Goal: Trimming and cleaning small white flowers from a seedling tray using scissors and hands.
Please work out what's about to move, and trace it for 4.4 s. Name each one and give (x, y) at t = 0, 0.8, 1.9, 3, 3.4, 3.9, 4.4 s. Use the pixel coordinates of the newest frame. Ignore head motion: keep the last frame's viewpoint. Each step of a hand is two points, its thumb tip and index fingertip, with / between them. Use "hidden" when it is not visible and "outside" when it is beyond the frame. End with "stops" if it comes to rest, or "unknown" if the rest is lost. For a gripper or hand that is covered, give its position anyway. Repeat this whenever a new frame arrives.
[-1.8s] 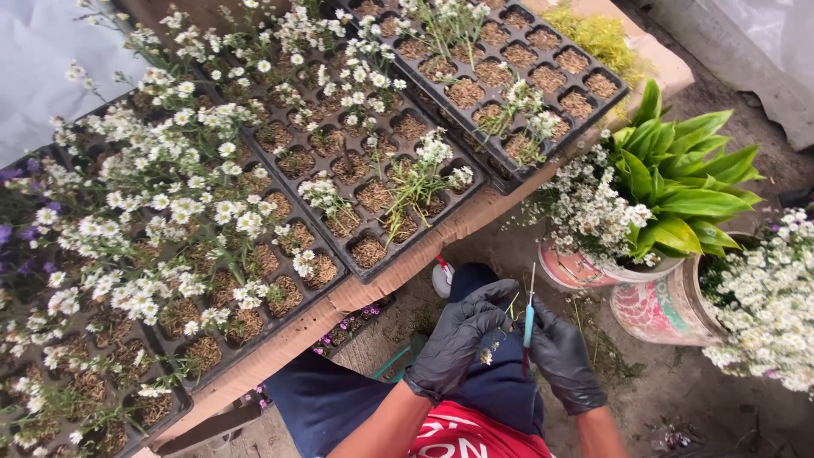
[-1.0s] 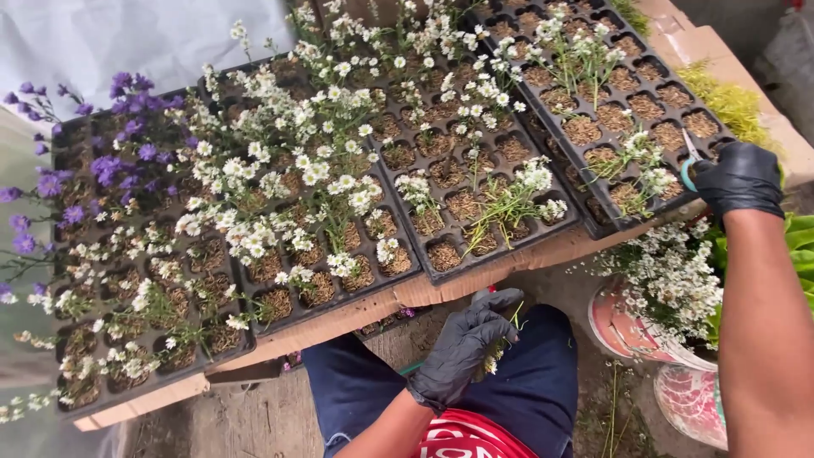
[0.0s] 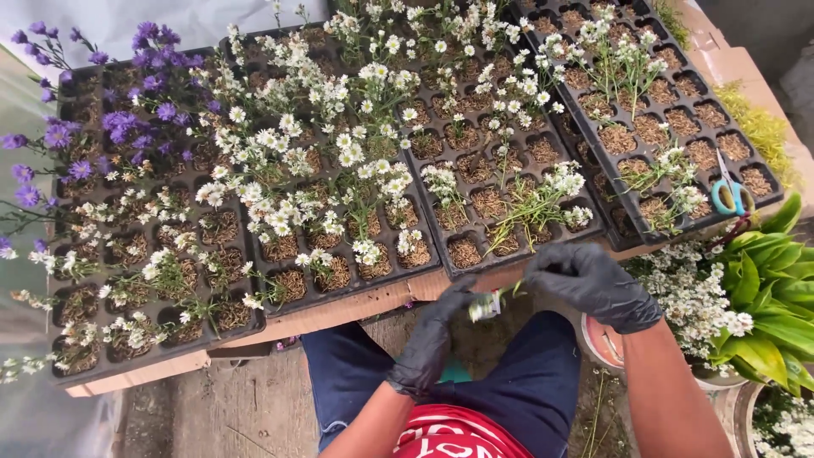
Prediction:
branched white flower sprig: (546, 205) (546, 205) (546, 205) (567, 185) (564, 204) (527, 253) (512, 248)
left hand: (483, 297)/(477, 276) (429, 352)/(454, 371) (427, 356)/(441, 363) (428, 365)/(439, 376) (485, 337)/(497, 332) (525, 295)/(521, 308) (528, 282)/(521, 296)
right hand: (533, 276)/(523, 279) (459, 221)/(457, 214) (557, 228)/(562, 217) (590, 183)/(591, 177) (582, 222)/(583, 216) (550, 275)/(554, 259) (562, 258)/(563, 247)

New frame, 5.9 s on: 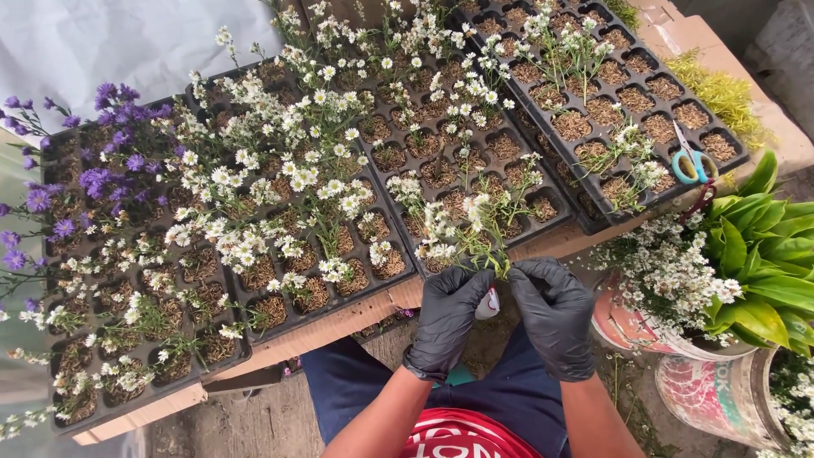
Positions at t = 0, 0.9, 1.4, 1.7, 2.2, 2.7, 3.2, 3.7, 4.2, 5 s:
branched white flower sprig: (474, 239) (473, 245) (463, 248) (462, 248) (447, 243) (463, 247) (453, 254) (467, 244) (464, 249) (480, 251)
left hand: (491, 275)/(487, 292) (511, 269)/(507, 267) (492, 266)/(499, 259) (494, 266)/(500, 258) (477, 258)/(482, 248) (499, 264)/(503, 247) (468, 263)/(499, 262) (447, 268)/(465, 278) (479, 278)/(483, 280) (488, 282)/(495, 300)
right hand: (511, 269)/(518, 261) (496, 285)/(506, 276) (497, 306)/(502, 299) (502, 309)/(504, 304) (516, 301)/(520, 295) (545, 311)/(548, 295) (494, 299)/(494, 283) (507, 295)/(512, 279) (504, 295)/(502, 281) (510, 292)/(500, 296)

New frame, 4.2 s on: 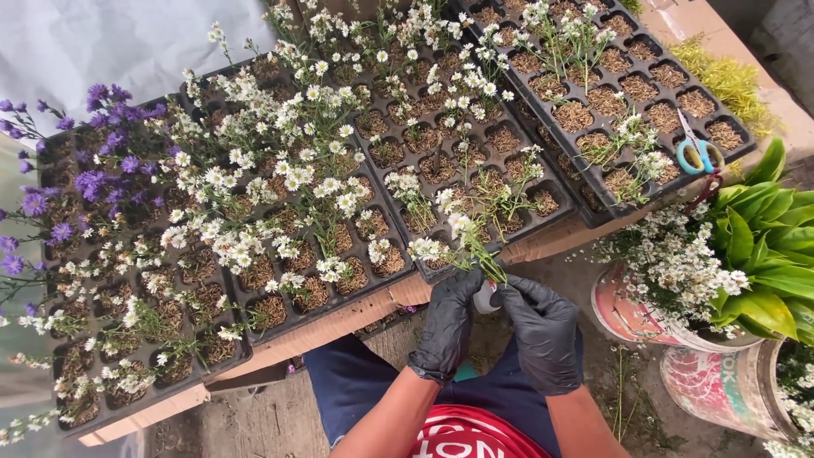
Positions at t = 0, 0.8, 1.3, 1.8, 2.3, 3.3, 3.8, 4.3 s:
branched white flower sprig: (463, 244) (479, 246) (484, 249) (476, 252) (479, 253) (490, 251) stops
left hand: (479, 274)/(483, 276) (487, 278)/(495, 296) (494, 277)/(505, 298) (508, 286)/(516, 295) (508, 291)/(513, 292) (504, 292)/(502, 287) (501, 292)/(502, 292) (506, 292)/(509, 297)
right hand: (505, 291)/(503, 277) (511, 288)/(500, 292) (515, 289)/(507, 286) (522, 291)/(515, 281) (498, 282)/(513, 262) (513, 297)/(510, 294) stops

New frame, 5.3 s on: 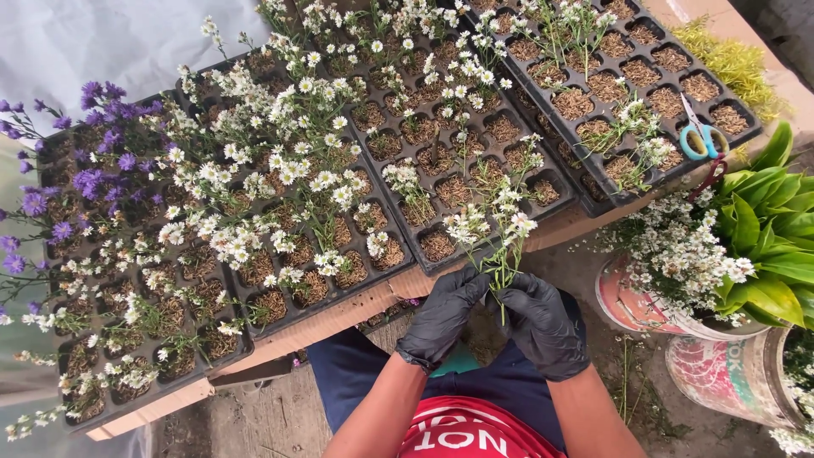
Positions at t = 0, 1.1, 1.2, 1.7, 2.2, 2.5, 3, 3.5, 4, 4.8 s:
branched white flower sprig: (495, 244) (493, 241) (493, 239) (490, 239) (481, 236) (473, 236) (485, 239) (483, 236) (482, 233) (487, 228)
left hand: (496, 277)/(500, 291) (491, 267)/(495, 290) (490, 269)/(492, 292) (499, 264)/(498, 279) (486, 264)/(491, 274) (489, 263)/(494, 272) (481, 263)/(493, 281) (489, 267)/(493, 281) (489, 259)/(495, 269) (511, 277)/(502, 267)
right hand: (502, 293)/(500, 286) (496, 282)/(509, 281) (497, 282)/(509, 282) (496, 291)/(504, 293) (497, 293)/(500, 288) (504, 294)/(503, 293) (490, 291)/(494, 283) (488, 286)/(495, 279) (482, 289)/(488, 282) (503, 285)/(508, 274)

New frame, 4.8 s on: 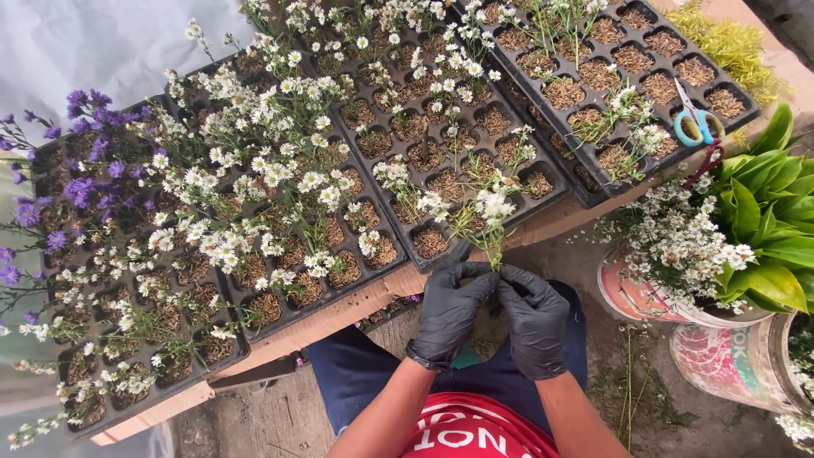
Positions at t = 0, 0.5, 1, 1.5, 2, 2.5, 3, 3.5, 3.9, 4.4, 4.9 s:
branched white flower sprig: (481, 224) (479, 226) (468, 228) (501, 229) (529, 247) (548, 250) (569, 250) (552, 231) (544, 191) (580, 72) (576, 54)
left hand: (505, 273)/(497, 263) (497, 263)/(494, 262) (480, 271)/(486, 276) (493, 264)/(493, 266) (492, 262)/(489, 262) (501, 269)/(502, 279) (476, 304)/(475, 313) (463, 348)/(450, 347) (433, 360)/(426, 357) (427, 360)/(424, 354) (503, 259)/(514, 253)
right hand: (499, 281)/(504, 269) (497, 283)/(505, 275) (494, 284)/(498, 273) (489, 288)/(487, 277) (483, 283)/(484, 277) (501, 282)/(493, 283) (521, 277)/(510, 281) (515, 271)/(506, 272) (521, 246)/(521, 241) (560, 129)/(557, 138) (564, 122)/(564, 120)

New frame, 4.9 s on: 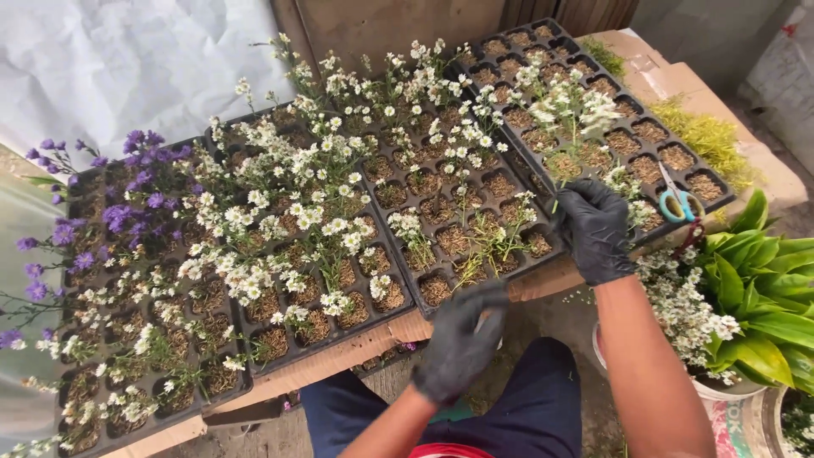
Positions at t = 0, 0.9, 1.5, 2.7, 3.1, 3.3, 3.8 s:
branched white flower sprig: (570, 137) (571, 117) (560, 122) (555, 128) (554, 131) (555, 133) (569, 138)
left hand: (504, 309)/(513, 305) (563, 160)/(555, 154) (547, 171)/(543, 163) (539, 182)/(539, 177) stops
right hand: (559, 192)/(559, 190) (558, 177)/(557, 169) (542, 169)/(549, 161) (547, 187)/(540, 169) (545, 190)/(544, 178) (546, 192)/(552, 188) (548, 194)/(552, 194)

